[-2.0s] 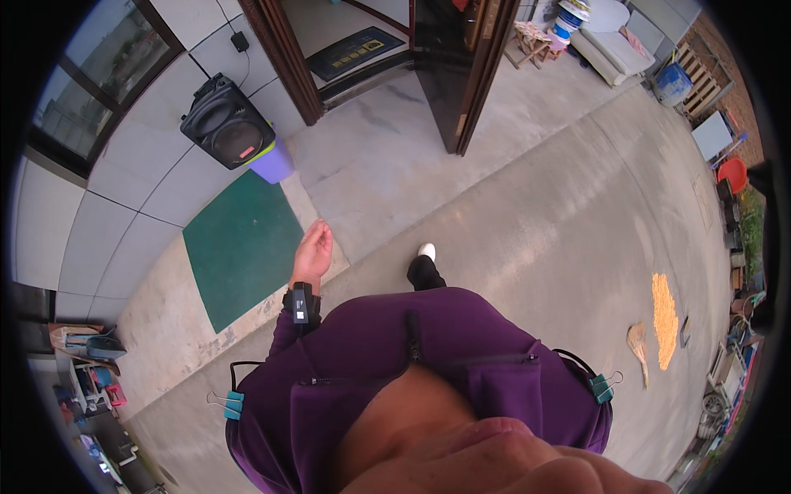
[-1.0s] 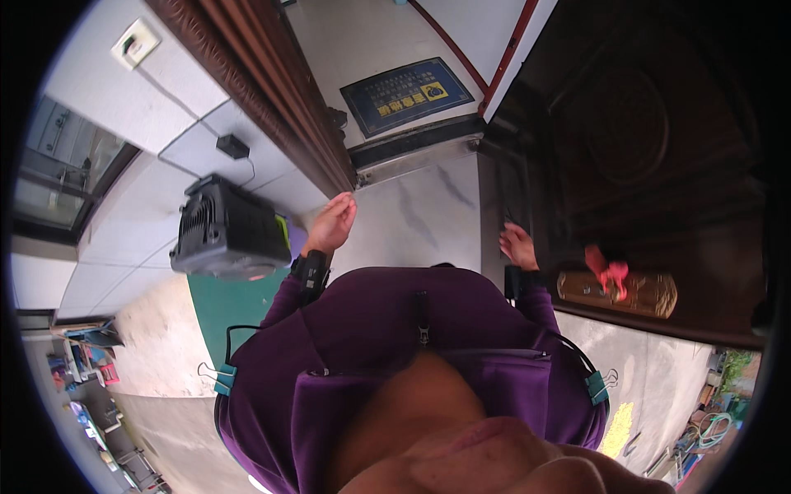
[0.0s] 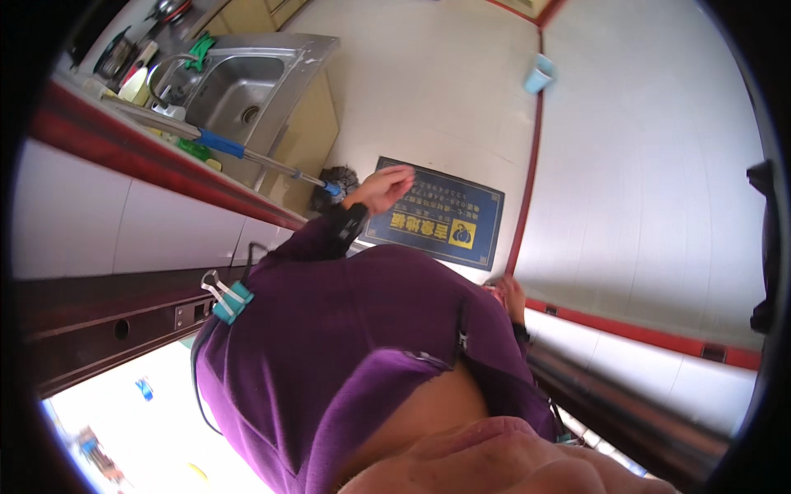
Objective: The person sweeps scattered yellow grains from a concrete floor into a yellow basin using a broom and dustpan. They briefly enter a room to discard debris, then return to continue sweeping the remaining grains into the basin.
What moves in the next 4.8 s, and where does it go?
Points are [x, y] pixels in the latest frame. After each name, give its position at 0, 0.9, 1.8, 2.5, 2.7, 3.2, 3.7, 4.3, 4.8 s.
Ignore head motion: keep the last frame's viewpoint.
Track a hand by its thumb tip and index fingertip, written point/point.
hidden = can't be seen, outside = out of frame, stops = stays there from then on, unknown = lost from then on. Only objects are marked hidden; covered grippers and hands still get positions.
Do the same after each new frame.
left hand: [404, 172]/[408, 170] [475, 30]/[476, 31] [555, 36]/[555, 38] [541, 69]/[541, 72] [537, 76]/[535, 78] [538, 76]/[537, 77] [534, 37]/[533, 39] outside outside
right hand: [506, 278]/[501, 276] [554, 119]/[551, 120] [577, 115]/[574, 116] [546, 109]/[543, 112] [547, 107]/[544, 110] [561, 94]/[558, 96] [564, 71]/[563, 73] outside outside

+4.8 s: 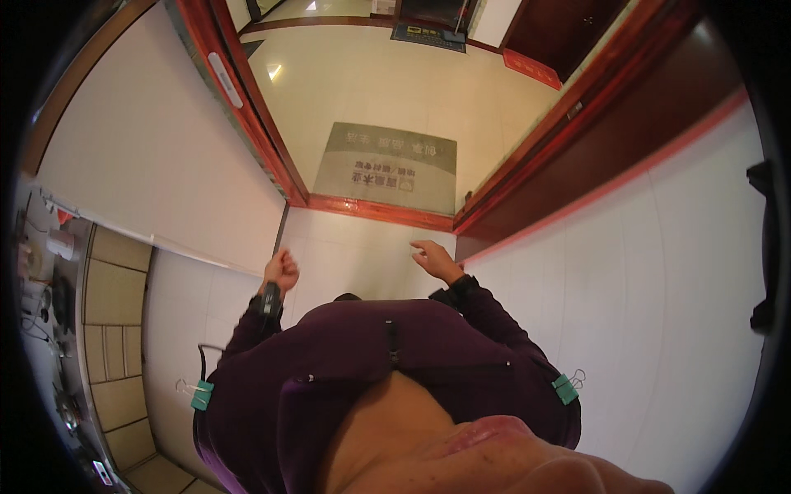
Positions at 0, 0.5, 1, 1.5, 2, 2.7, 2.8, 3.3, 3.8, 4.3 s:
left hand: [284, 248]/[281, 257] [305, 128]/[304, 131] [289, 81]/[289, 84] [254, 63]/[256, 63] [239, 54]/[241, 53] [202, 68]/[205, 65] [201, 69]/[204, 66] [211, 61]/[213, 56] [229, 49]/[230, 45] [229, 49]/[230, 44]
right hand: [415, 256]/[414, 245] [420, 150]/[420, 149] [402, 60]/[401, 62] [342, 29]/[341, 31] [309, 16]/[309, 18] [232, 25]/[231, 27] [224, 26]/[223, 28] [182, 48]/[177, 50] [175, 68]/[170, 69] [175, 72]/[170, 71]

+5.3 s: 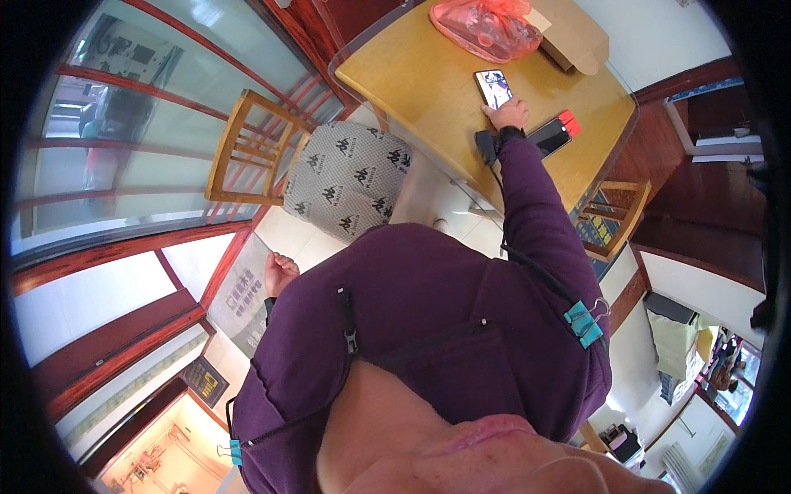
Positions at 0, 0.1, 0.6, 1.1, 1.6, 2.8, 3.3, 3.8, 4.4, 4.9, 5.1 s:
left hand: [269, 251]/[273, 256] [266, 249]/[270, 256] [259, 249]/[264, 267] [287, 309]/[290, 314] [258, 359]/[265, 367] [165, 345]/[166, 345] [118, 269]/[118, 271] [98, 228]/[98, 229] [90, 180]/[89, 181] [85, 143]/[84, 143] [86, 128]/[86, 128]
right hand: [486, 109]/[514, 99] [475, 118]/[501, 99] [408, 186]/[411, 163] [376, 208]/[371, 191] [312, 251]/[305, 238] [159, 257]/[161, 253] [139, 198]/[143, 195] [134, 155]/[138, 152] [125, 117]/[128, 116] [125, 107]/[129, 106] [129, 98]/[132, 97]

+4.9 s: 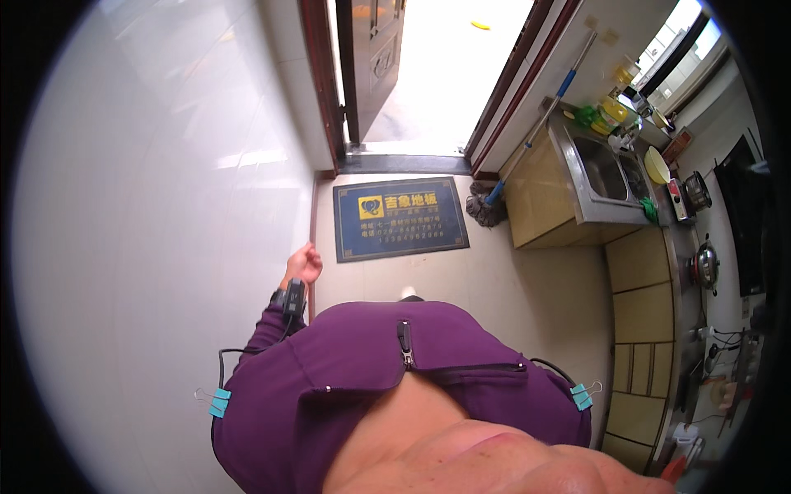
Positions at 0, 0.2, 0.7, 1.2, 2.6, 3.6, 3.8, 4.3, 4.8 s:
left hand: [309, 245]/[309, 248] [330, 183]/[330, 182] [330, 126]/[329, 128] [400, 34]/[401, 35] [401, 5]/[403, 5] outside outside outside outside
right hand: [482, 353]/[485, 356] [490, 327]/[494, 332] [453, 115]/[452, 116] [479, 150]/[480, 154] [472, 15]/[471, 17] outside [467, 8]/[466, 10] [474, 22]/[473, 23] [476, 27]/[475, 27]

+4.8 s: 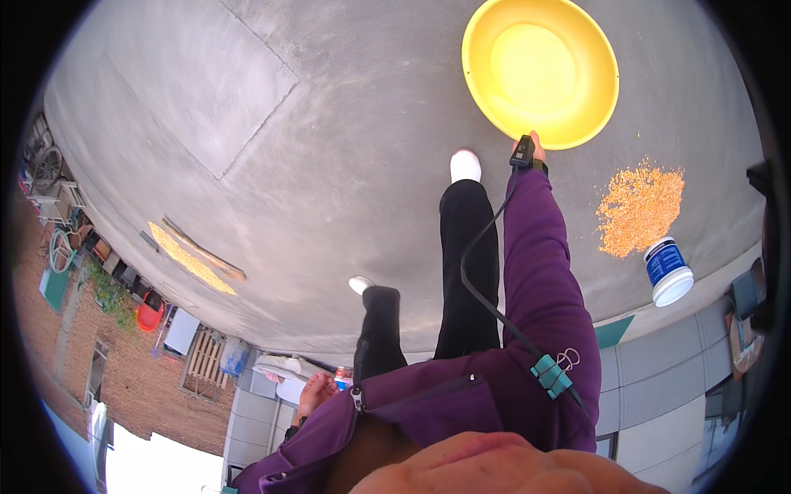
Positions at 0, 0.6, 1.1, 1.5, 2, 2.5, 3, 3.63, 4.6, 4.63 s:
yellow plastic basin: [539, 70] [158, 209] [119, 272] [133, 271] [122, 215] [129, 182] [122, 177] stops
straw hand broom: [210, 256] [210, 256] [210, 256] [210, 256] [210, 256] [203, 240] [227, 223] [218, 237] [226, 299] [227, 299]
left hand: [319, 375]/[324, 375] [179, 297]/[180, 289] [138, 277]/[138, 273] [140, 280]/[140, 277] [161, 293]/[160, 291] [178, 234]/[182, 229] [204, 214]/[206, 216] [195, 237]/[196, 234] [196, 297]/[200, 297] [197, 296]/[202, 297]
right hand: [531, 127]/[527, 128] [229, 231]/[232, 218] [127, 277]/[128, 271] [126, 277]/[127, 269] [117, 223]/[119, 219] [124, 192]/[126, 189] [139, 209]/[143, 207] [152, 222]/[148, 219] [130, 229]/[132, 227] [128, 228]/[130, 225]

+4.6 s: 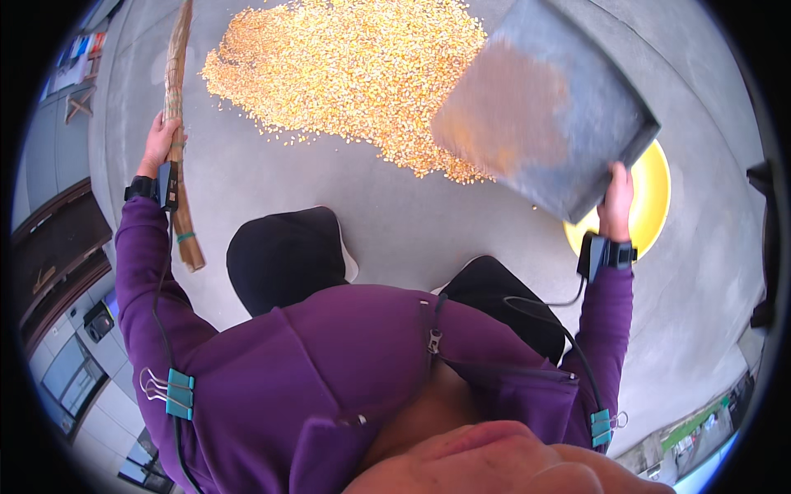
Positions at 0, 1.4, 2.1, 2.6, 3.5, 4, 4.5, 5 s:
straw hand broom: [174, 105] [298, 120] [240, 124] [253, 99] [247, 100] [250, 103] [202, 144] [217, 168]
gray metal dustpan: [548, 109] [395, 91] [371, 88] [434, 107] [557, 212] [603, 201] [518, 48] [438, 10]
left hand: [178, 118]/[177, 112] [229, 207]/[234, 165] [211, 208]/[212, 173] [219, 161]/[223, 135] [216, 168]/[218, 141] [216, 163]/[218, 137] [195, 185]/[188, 165] [205, 191]/[206, 178]
right hand: [613, 164]/[608, 151] [445, 119]/[455, 115] [440, 129]/[443, 120] [499, 166]/[497, 158] [594, 249]/[587, 253] [651, 265]/[650, 268] [592, 80]/[595, 72] [507, 0]/outside

